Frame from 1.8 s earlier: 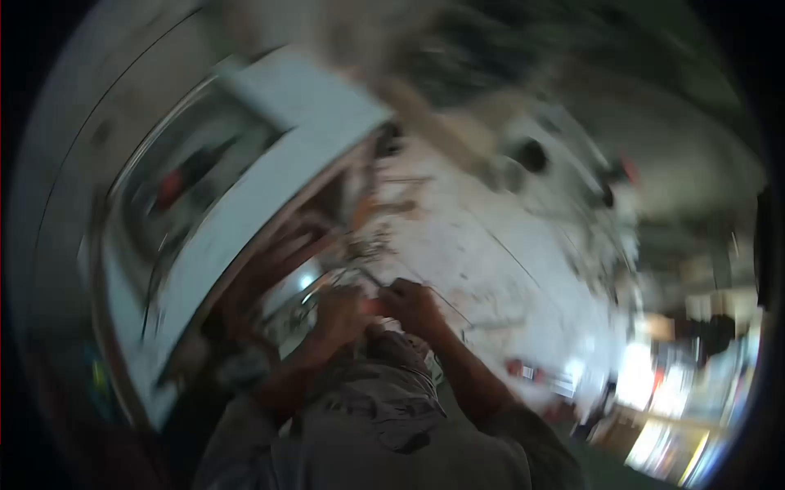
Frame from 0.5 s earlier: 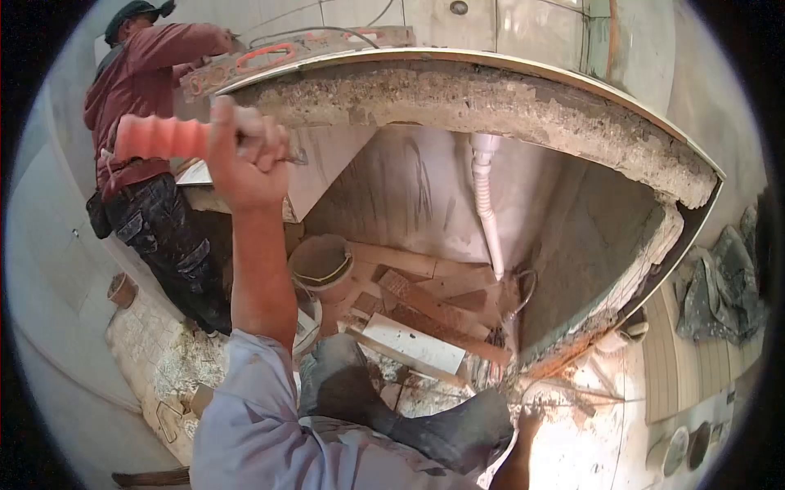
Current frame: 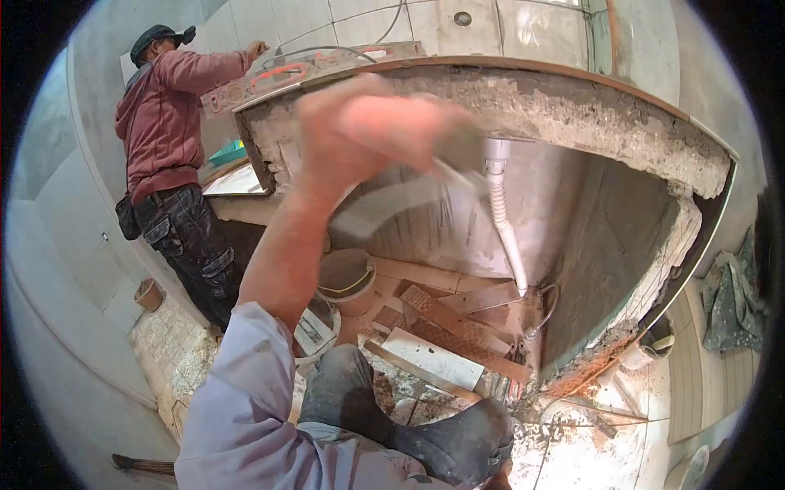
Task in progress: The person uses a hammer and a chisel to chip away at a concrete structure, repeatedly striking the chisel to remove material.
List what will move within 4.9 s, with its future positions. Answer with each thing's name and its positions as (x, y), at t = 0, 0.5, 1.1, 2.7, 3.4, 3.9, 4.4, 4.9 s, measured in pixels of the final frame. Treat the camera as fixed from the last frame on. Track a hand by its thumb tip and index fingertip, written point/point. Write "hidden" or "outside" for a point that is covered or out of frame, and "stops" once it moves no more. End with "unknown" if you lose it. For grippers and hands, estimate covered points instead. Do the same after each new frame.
chisel with orange ribbed grip: (386, 126) (489, 131) (471, 113) (399, 89) (499, 306) (517, 363) (465, 387) (493, 394)
claw hammer: hidden (546, 450) (578, 434) hidden hidden (565, 436) (501, 473) hidden
left hand: (395, 106)/(369, 118) (474, 113)/(450, 106) (453, 95)/(430, 93) unknown
right hand: (488, 449)/(496, 452) (532, 464)/(530, 467) (556, 438)/(556, 447) (564, 371)/(603, 346) (497, 452)/(511, 449) (549, 449)/(560, 444) (495, 476)/(494, 482) (523, 455)/(525, 459)

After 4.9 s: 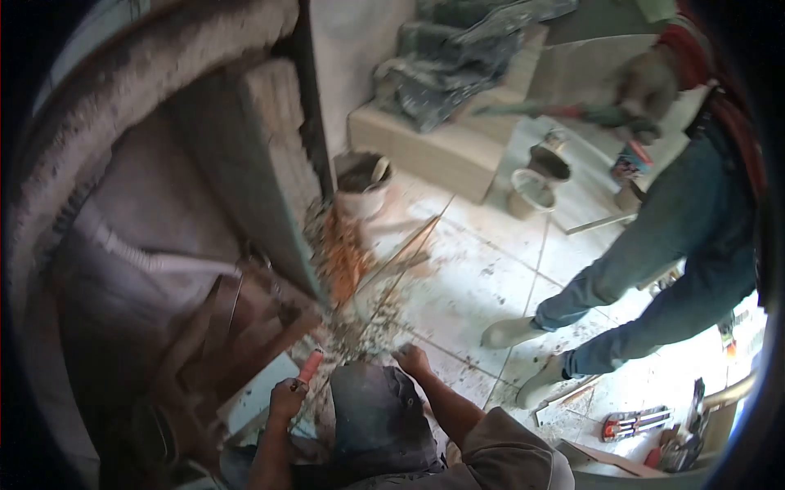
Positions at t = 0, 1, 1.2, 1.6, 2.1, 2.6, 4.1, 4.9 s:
chisel with orange ribbed grip: (309, 367) (298, 226) (286, 238) (310, 263) (343, 348) (357, 331) (362, 327) (362, 327)
chisel with green fluted handle: (558, 111) (505, 188) (488, 201) (466, 243) (370, 321) (379, 320) (242, 260) (241, 192)
left hand: (308, 386)/(301, 387) (305, 269)/(335, 235) (315, 280)/(347, 250) (322, 291)/(333, 272) (330, 357)/(322, 348) (278, 400)/(265, 388) (203, 295)/(171, 286) unknown
right hand: (393, 353)/(399, 351) (467, 196)/(443, 195) (434, 219)/(416, 215) (365, 265)/(364, 260) (358, 327)/(359, 336) (367, 323)/(367, 327) (403, 372)/(411, 374) outside

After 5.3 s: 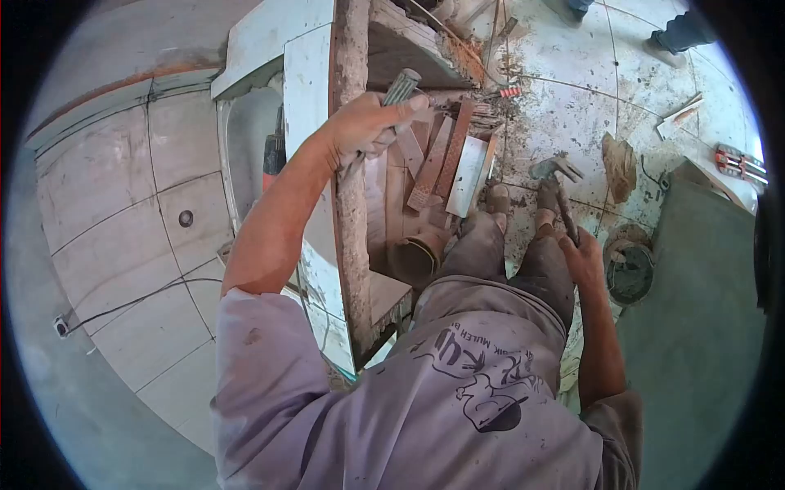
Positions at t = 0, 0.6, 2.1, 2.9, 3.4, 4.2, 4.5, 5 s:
claw hammer: (567, 214) (579, 193) (582, 158) (553, 165) (592, 113) (525, 147) (522, 152) (579, 107)
chisel with green fluted handle: (390, 103) (411, 124) (418, 136) (415, 137) (405, 124) (400, 120) (405, 128) (397, 128)
left hand: (422, 100)/(400, 127) (450, 134)/(416, 145) (458, 160)/(426, 161) (448, 164)/(417, 162) (440, 141)/(413, 150) (438, 140)/(414, 147) (441, 151)/(413, 158) (430, 142)/(407, 151)
right hand: (562, 235)/(567, 236) (556, 209)/(549, 208) (559, 181)/(564, 180) (540, 186)/(549, 193) (564, 126)/(568, 140) (522, 175)/(535, 175) (517, 176)/(527, 174) (558, 132)/(565, 143)

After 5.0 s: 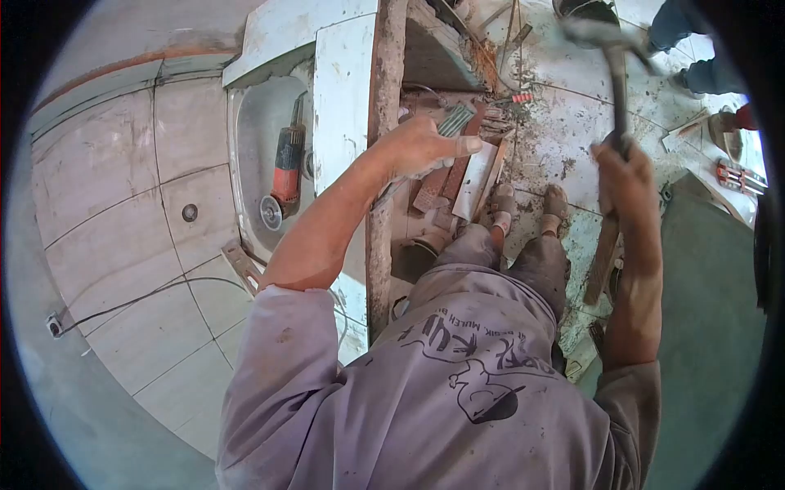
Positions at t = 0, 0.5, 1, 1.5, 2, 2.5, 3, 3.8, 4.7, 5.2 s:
claw hammer: (619, 129) (555, 151) (617, 117) (552, 143) (604, 116) (554, 151) (565, 149) (626, 163) (569, 201) (580, 197)
chisel with green fluted handle: (443, 130) (444, 134) (434, 129) (433, 125) (428, 131) (436, 132) (427, 128) (450, 155) (446, 170) (441, 151)
left hand: (479, 148)/(449, 154) (483, 154)/(455, 153) (470, 145)/(442, 154) (470, 139)/(446, 146) (470, 141)/(438, 152) (471, 147)/(443, 151) (467, 130)/(435, 156) (482, 175)/(448, 182) (480, 182)/(445, 192) (476, 171)/(440, 181)
right hand: (599, 150)/(603, 161) (550, 175)/(559, 173) (593, 134)/(598, 146) (547, 174)/(558, 168) (580, 137)/(585, 147) (548, 175)/(560, 170) (548, 168)/(562, 173) (596, 176)/(597, 185) (564, 228)/(570, 220) (557, 223)/(568, 229)

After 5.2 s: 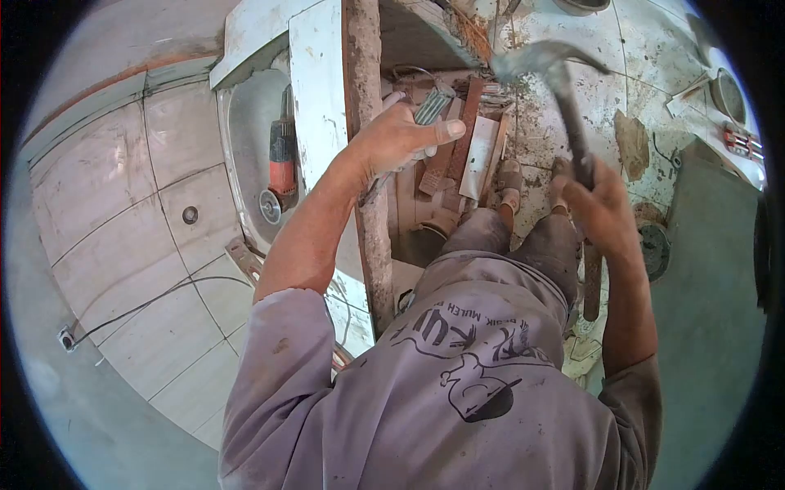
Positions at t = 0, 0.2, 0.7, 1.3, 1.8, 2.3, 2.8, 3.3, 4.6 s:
claw hammer: (580, 153) (626, 127) (556, 151) (577, 121) (586, 125) (594, 110) (578, 148) (566, 162) (602, 165)
chisel with green fluted handle: (422, 118) (430, 125) (432, 124) (431, 125) (419, 122) (427, 129) (421, 121) (421, 128) (441, 157)
left hand: (461, 134)/(427, 151) (472, 141)/(434, 158) (472, 145)/(440, 148) (467, 142)/(442, 124) (456, 139)/(431, 133) (458, 148)/(434, 130) (469, 126)/(437, 147) (464, 135)/(430, 164) (477, 174)/(441, 184)
right hand: (558, 183)/(572, 190) (594, 141)/(596, 150) (557, 173)/(569, 168) (568, 148)/(579, 144) (572, 153)/(583, 154) (572, 134)/(583, 133) (567, 169)/(579, 175) (552, 183)/(564, 189) (578, 184)/(583, 189)

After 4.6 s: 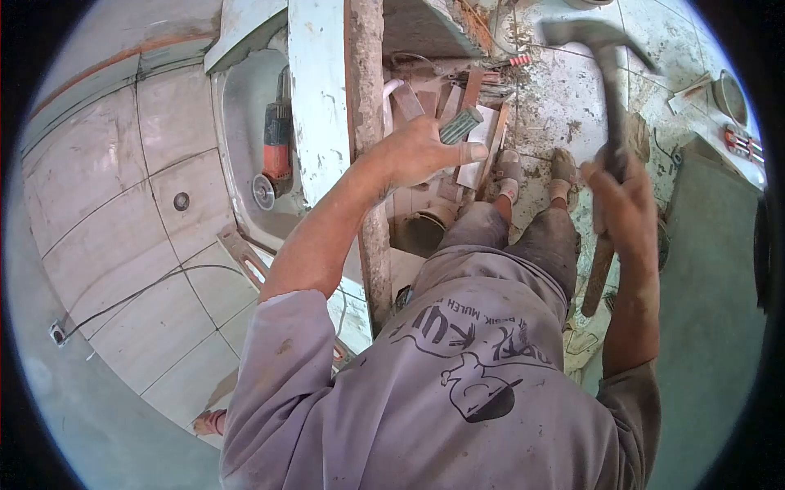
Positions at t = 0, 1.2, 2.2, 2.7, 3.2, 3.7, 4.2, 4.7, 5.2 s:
claw hammer: (616, 147) (633, 166) (632, 136) (595, 162) (582, 174) (582, 173) (614, 165) (567, 162) (604, 137)
chisel with green fluted handle: (446, 135) (446, 149) (438, 146) (431, 126) (444, 135) (433, 146) (444, 155) (424, 147) (429, 155)
left hand: (485, 153)/(446, 164) (482, 170)/(449, 171) (476, 165)/(440, 175) (469, 142)/(437, 118) (481, 156)/(439, 165) (473, 158)/(433, 172) (476, 180)/(458, 175) (467, 156)/(434, 171) (463, 175)/(438, 177)
right hand: (592, 166)/(596, 172) (596, 194)/(599, 194) (595, 159)/(599, 162) (583, 187)/(591, 189) (569, 192)/(578, 194) (571, 195)/(578, 197) (584, 185)/(588, 188) (565, 189)/(571, 187) (572, 171)/(577, 168)

